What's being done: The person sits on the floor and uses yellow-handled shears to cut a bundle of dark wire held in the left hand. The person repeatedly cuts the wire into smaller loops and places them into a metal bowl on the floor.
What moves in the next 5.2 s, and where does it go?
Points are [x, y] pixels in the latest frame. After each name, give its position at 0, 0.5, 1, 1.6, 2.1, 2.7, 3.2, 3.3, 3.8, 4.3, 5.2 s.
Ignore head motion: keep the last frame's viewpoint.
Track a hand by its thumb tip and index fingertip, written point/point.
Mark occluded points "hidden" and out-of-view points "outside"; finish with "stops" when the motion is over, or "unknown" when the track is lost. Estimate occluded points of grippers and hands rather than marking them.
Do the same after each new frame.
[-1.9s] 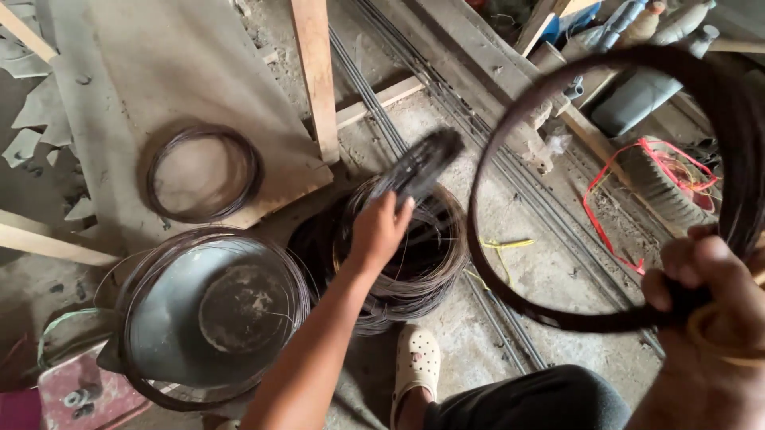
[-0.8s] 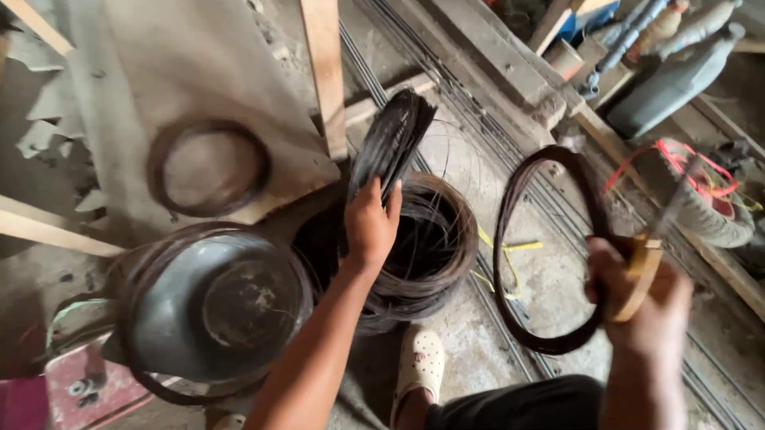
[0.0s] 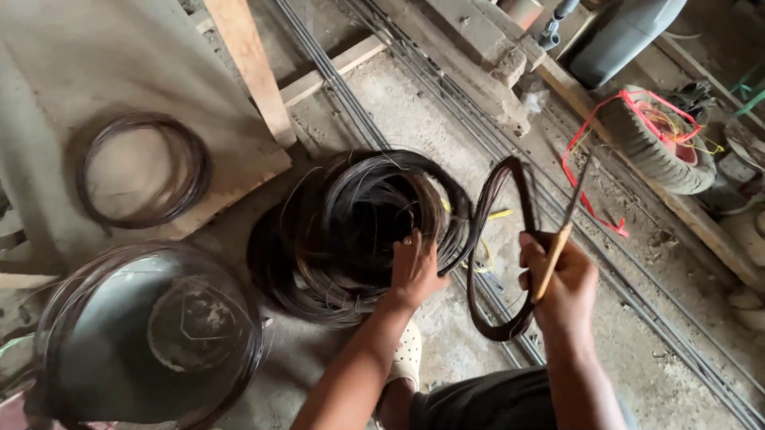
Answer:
yellow-handled shears: [562, 236] [546, 237] [514, 239] [636, 231] [666, 238] [737, 320] [757, 362] [759, 382] [695, 333] [701, 329] [711, 357]
large bundle of dark wire: [394, 213] [386, 214] [382, 217] [378, 215] [368, 223] [381, 208] [374, 206] [377, 203] [323, 179] [261, 146] [240, 155]
small coil of dark wire: [502, 248] [493, 251] [482, 251] [537, 229] [564, 223] [684, 137] [670, 128] [675, 128] [583, 159] [584, 129] [597, 133]
left hand: [447, 275]/[433, 244] [433, 288]/[426, 217] [395, 298]/[411, 248] [384, 290]/[386, 264] [387, 307]/[382, 280] [385, 243]/[383, 227] [394, 241]/[380, 212] [388, 236]/[373, 222] [316, 211]/[320, 202] [275, 200]/[267, 185] [252, 180]/[245, 178]
right hand: [520, 238]/[522, 242] [504, 243]/[509, 253] [480, 245]/[486, 257] [582, 225]/[589, 238] [611, 220]/[612, 235] [738, 260]/[738, 263] outside outside [660, 274]/[653, 278] [743, 253]/[719, 231] [702, 341]/[728, 321]

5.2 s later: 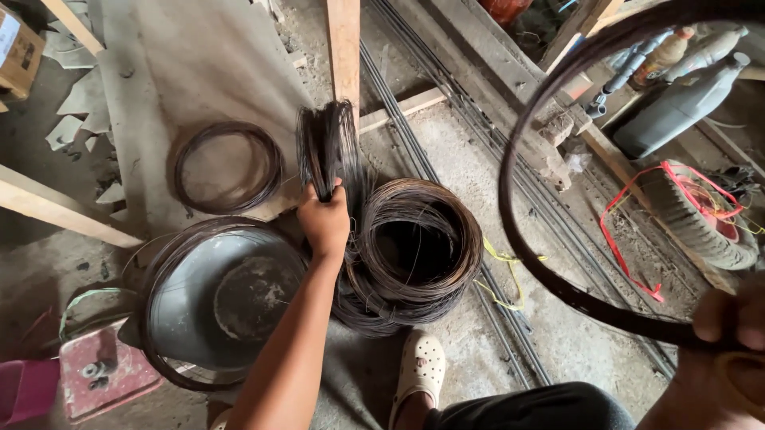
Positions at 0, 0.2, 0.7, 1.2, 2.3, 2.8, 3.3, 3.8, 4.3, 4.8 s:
yellow-handled shears: [744, 376] [719, 347] [459, 234] [373, 255] [390, 185] [286, 273] [204, 293] [230, 273] [252, 276] [242, 283]
large bundle of dark wire: [329, 161] [332, 159] [291, 189] [84, 253] outside outside [5, 264] [36, 255] [35, 249] outside
small coil of dark wire: [646, 173] [640, 180] [450, 204] [416, 237] [401, 247] [383, 262] stops
left hand: [334, 183]/[328, 181] [329, 181]/[321, 176] [270, 254]/[273, 235] [71, 359]/[75, 348] outside outside [90, 311]/[73, 288] [104, 309]/[118, 304] [74, 321]/[90, 325] [35, 349]/[73, 354]
right hand: [735, 360]/[759, 344] [691, 290]/[695, 291] [461, 238]/[467, 243] [372, 267]/[377, 253] [368, 199]/[369, 201] [241, 319]/[235, 308] [147, 382]/[133, 328] [150, 343]/[169, 309] [170, 329]/[199, 303] [166, 333]/[172, 305]

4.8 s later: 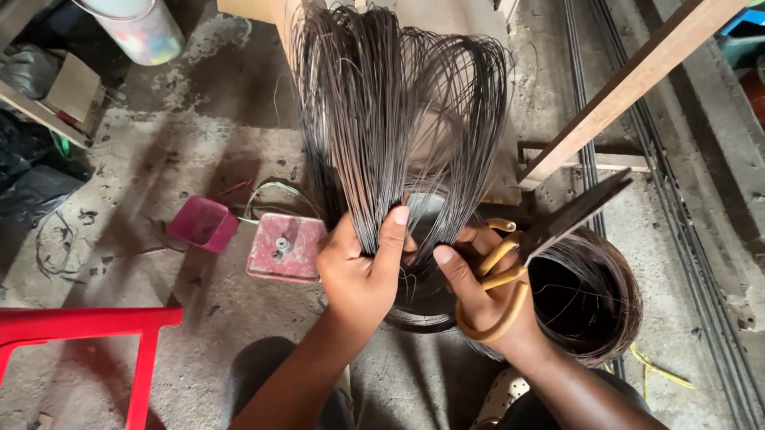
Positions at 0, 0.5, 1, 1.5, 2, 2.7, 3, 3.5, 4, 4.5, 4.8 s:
yellow-handled shears: [520, 248] [505, 251] [525, 238] [536, 204] [549, 207] [683, 188] [660, 171] [740, 190] [705, 186] [642, 202] [759, 213]
large bundle of dark wire: [377, 137] [388, 142] [400, 153] [420, 161] [409, 161] [304, 139] [270, 136] [221, 156] [284, 158] [334, 162] [297, 174]
thin coil of dark wire: [472, 143] [473, 148] [480, 160] [479, 156] [483, 154] [517, 158] [514, 140] [610, 132] [535, 160] [513, 184] [575, 186]
left hand: [397, 217]/[400, 233] [401, 204]/[396, 229] [403, 207]/[410, 220] [453, 243]/[426, 212] [434, 227]/[427, 221] [329, 194]/[339, 209] [339, 202]/[307, 193] [217, 185]/[227, 179] [313, 197]/[298, 186] [345, 194]/[338, 193] [282, 195]/[284, 194]
right hand: [442, 253]/[442, 234] [419, 262]/[425, 235] [450, 233]/[458, 232] [452, 225]/[472, 207] [458, 207]/[466, 206] [604, 158]/[576, 176] [567, 156]/[548, 167] [734, 128]/[696, 147] [620, 158]/[635, 192] [550, 188]/[530, 198] [684, 182]/[651, 189]

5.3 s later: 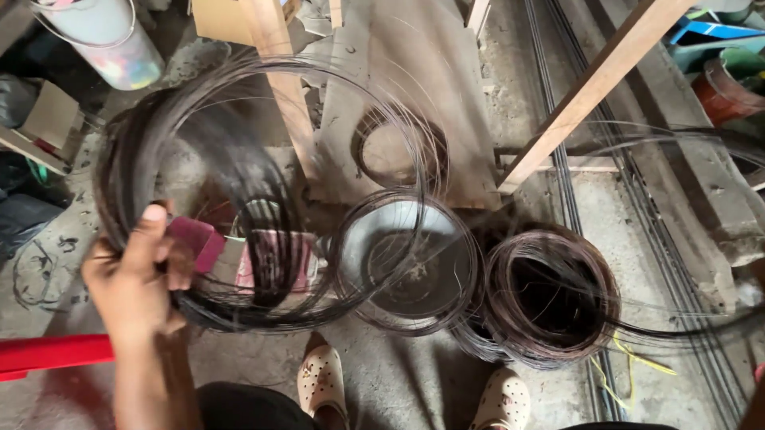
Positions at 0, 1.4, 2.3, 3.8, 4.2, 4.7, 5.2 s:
yellow-handled shears: hidden [563, 190] [535, 191] [510, 237] [511, 238] [506, 234] [522, 233]
large bundle of dark wire: [227, 203] [144, 216] [185, 220] [232, 207] [238, 204] [244, 206] [260, 202]
thin coil of dark wire: [651, 233] [404, 211] [404, 225] [411, 254] [411, 258] stops
left hand: [158, 210]/[158, 259] [170, 288]/[170, 290] [199, 271]/[194, 269] [249, 272]/[235, 254] [253, 270]/[239, 254] [262, 267]/[250, 252] [274, 261]/[261, 245]
right hand: outside/[754, 211] [515, 189]/[495, 190] [490, 201]/[472, 206] [483, 250]/[485, 250] [482, 252]/[488, 252] [485, 246]/[496, 262] [507, 221]/[496, 242]

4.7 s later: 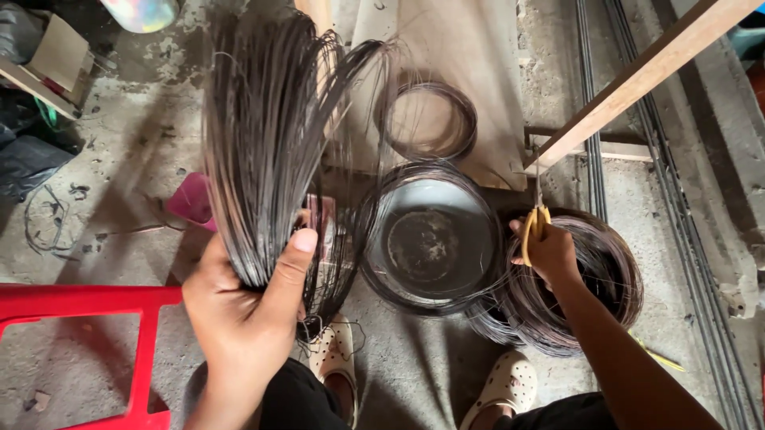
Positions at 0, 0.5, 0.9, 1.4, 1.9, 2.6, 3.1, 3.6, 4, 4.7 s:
yellow-handled shears: [535, 219] [555, 219] [592, 203] [599, 199] [489, 243] [509, 221] [689, 193] [633, 205] [521, 227] [527, 178]
large bundle of dark wire: [285, 167] [300, 165] [299, 167] [257, 166] [242, 159] [244, 129] [264, 107] [263, 124] [251, 134] [322, 124]
left hand: [301, 237]/[288, 219] [313, 230]/[298, 212] [304, 231]/[291, 215] [237, 256]/[229, 232] [232, 225]/[219, 242] [238, 213]/[226, 221] [280, 151]/[260, 157] [245, 176]/[232, 177] [246, 209]/[207, 208] [351, 162]/[327, 158]
right hand: [512, 229]/[522, 247] [541, 206]/[525, 227] [572, 203]/[568, 208] [622, 198]/[576, 223] [476, 241]/[478, 234] [489, 208]/[479, 234] [728, 174]/[698, 117] [596, 193]/[594, 206] [494, 226]/[485, 221] [477, 178]/[489, 195]

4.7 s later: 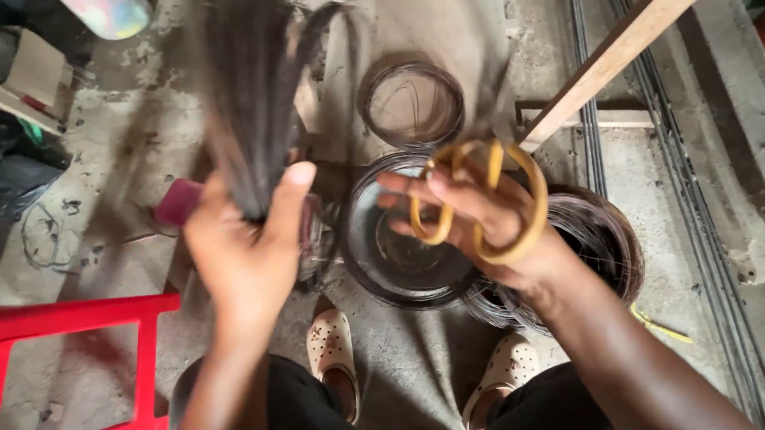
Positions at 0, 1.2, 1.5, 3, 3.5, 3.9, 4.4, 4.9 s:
yellow-handled shears: [482, 173] [378, 116] [360, 132] [382, 346] [379, 304] [371, 301] [374, 305] [371, 308]
large bundle of dark wire: [263, 131] [293, 137] [287, 142] [173, 157] [160, 166] [164, 167] [173, 168] [191, 163]
left hand: [298, 170]/[275, 166] [351, 183]/[301, 164] [302, 177]/[287, 186] [206, 207]/[179, 210] [202, 220]/[167, 224] [213, 220]/[176, 226] [215, 218]/[178, 229] [227, 214]/[193, 218]
right hand: [427, 178]/[445, 193] [327, 142]/[337, 140] [304, 154]/[320, 162] [405, 334]/[348, 366] [400, 281]/[347, 317] [387, 275]/[356, 322] [381, 277]/[358, 325] [377, 289]/[357, 321]

